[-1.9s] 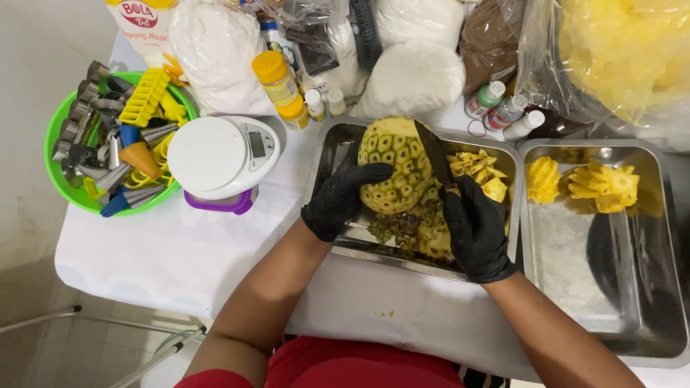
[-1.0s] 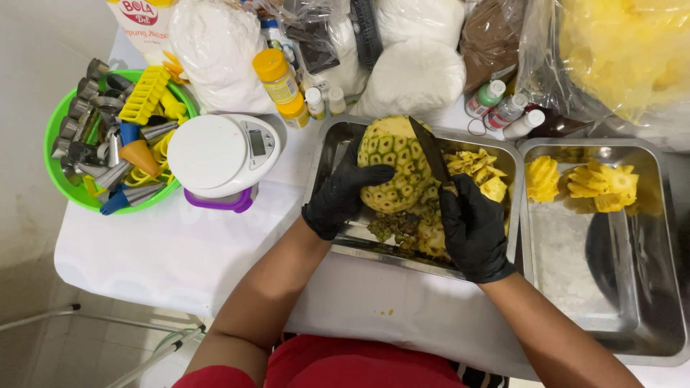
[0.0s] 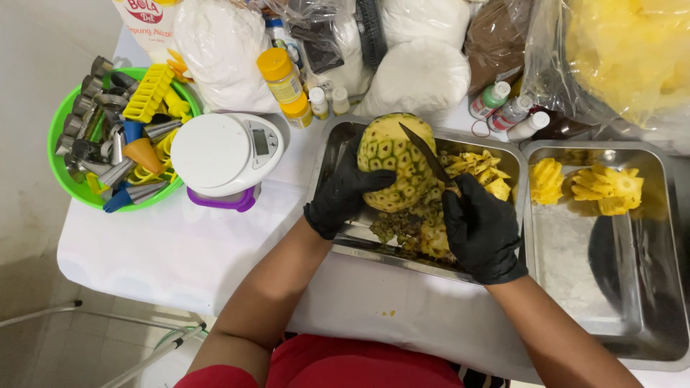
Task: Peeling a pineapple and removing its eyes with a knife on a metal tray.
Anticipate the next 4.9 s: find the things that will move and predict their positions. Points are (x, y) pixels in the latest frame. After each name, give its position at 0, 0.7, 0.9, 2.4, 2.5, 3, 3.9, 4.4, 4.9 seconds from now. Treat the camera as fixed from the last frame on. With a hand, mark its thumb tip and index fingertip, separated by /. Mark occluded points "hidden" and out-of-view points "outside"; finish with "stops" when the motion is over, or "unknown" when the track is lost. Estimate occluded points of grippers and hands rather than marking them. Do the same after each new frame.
left hand: (384, 157)/(387, 128) (383, 160)/(379, 125) (396, 171)/(381, 122) (394, 156)/(393, 125) (397, 164)/(387, 125) (394, 166)/(391, 122) (420, 185)/(397, 121) (406, 183)/(391, 120) (405, 178)/(385, 114)

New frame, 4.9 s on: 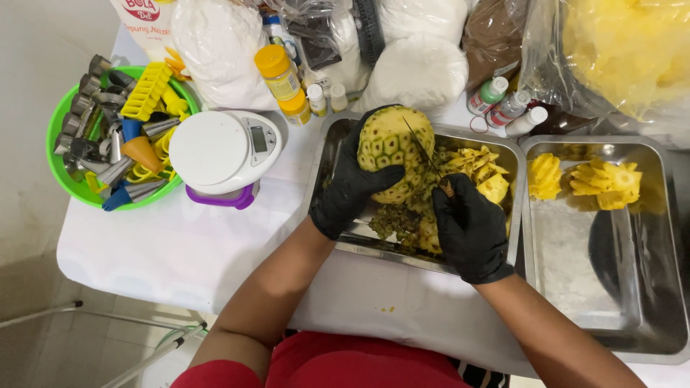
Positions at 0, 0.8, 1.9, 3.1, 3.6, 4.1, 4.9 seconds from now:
peeled pineapple with eyes: (396, 154) (397, 155) (395, 154) (393, 155) (399, 162) stops
dark-bladed knife: (428, 157) (426, 154) (427, 155) (441, 148) (441, 148) (441, 145) (437, 140)
left hand: (406, 176)/(385, 113) (388, 150)/(396, 122) (395, 154)/(387, 118) (396, 151)/(390, 120) (381, 147)/(395, 127) (414, 178)/(402, 123) (407, 164)/(404, 131)
right hand: (439, 194)/(451, 180) (437, 191)/(452, 174) (437, 195)/(456, 176) (448, 181)/(460, 160) (453, 183)/(467, 165) (454, 181)/(465, 163) (469, 187)/(465, 169)

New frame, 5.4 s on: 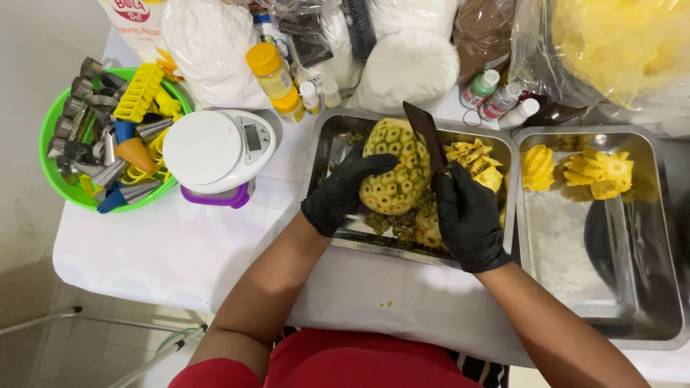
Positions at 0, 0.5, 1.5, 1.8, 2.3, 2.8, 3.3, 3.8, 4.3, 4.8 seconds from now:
peeled pineapple with eyes: (395, 165) (391, 159) (387, 154) (392, 159) (396, 161) (390, 155) (388, 154) (386, 154) (381, 148) (381, 149)
dark-bladed knife: (429, 141) (427, 145) (426, 149) (427, 146) (428, 146) (414, 157) stops
left hand: (400, 163)/(399, 134) (388, 153)/(398, 140) (382, 140)/(402, 135) (386, 143)/(408, 144) (390, 142)/(412, 143) (375, 135)/(403, 134) (370, 139)/(399, 132) (365, 136)/(393, 126) (357, 135)/(383, 126) (368, 134)/(384, 121)
right hand: (442, 184)/(452, 158) (440, 183)/(454, 163) (440, 184)/(457, 163) (439, 183)/(454, 163) (442, 182)/(456, 162) (424, 190)/(434, 172) stops

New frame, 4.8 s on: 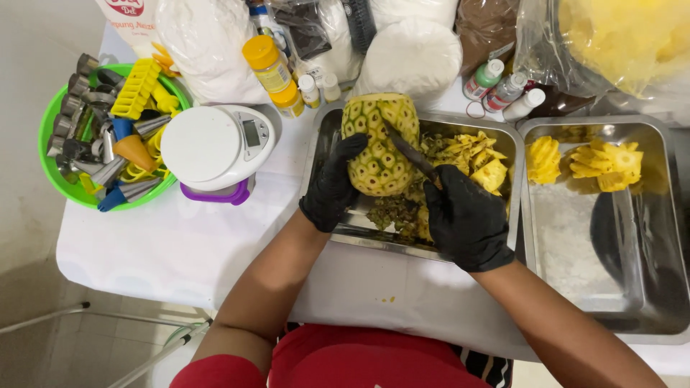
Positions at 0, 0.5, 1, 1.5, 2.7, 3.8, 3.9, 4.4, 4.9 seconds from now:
peeled pineapple with eyes: (381, 144) (384, 146) (387, 149) (389, 147) (398, 159) (377, 131) (384, 133) (386, 138) (382, 138)
dark-bladed knife: (412, 154) (413, 152) (415, 152) (417, 147) (497, 159) (468, 119) (466, 117) (397, 148) (398, 149)
left hand: (367, 129)/(383, 116) (371, 148)/(379, 129) (378, 139)/(405, 122) (382, 146)/(377, 118) (392, 153)/(406, 136) (356, 114)/(384, 111) (361, 116)/(388, 113) (390, 148)/(375, 107) (386, 149)/(364, 104)
right hand: (428, 188)/(440, 168) (429, 187)/(441, 167) (428, 188)/(444, 165) (428, 182)/(443, 162) (451, 173)/(468, 154) (447, 170)/(466, 140) (442, 168)/(466, 135) (425, 184)/(432, 160) (428, 187)/(433, 168)

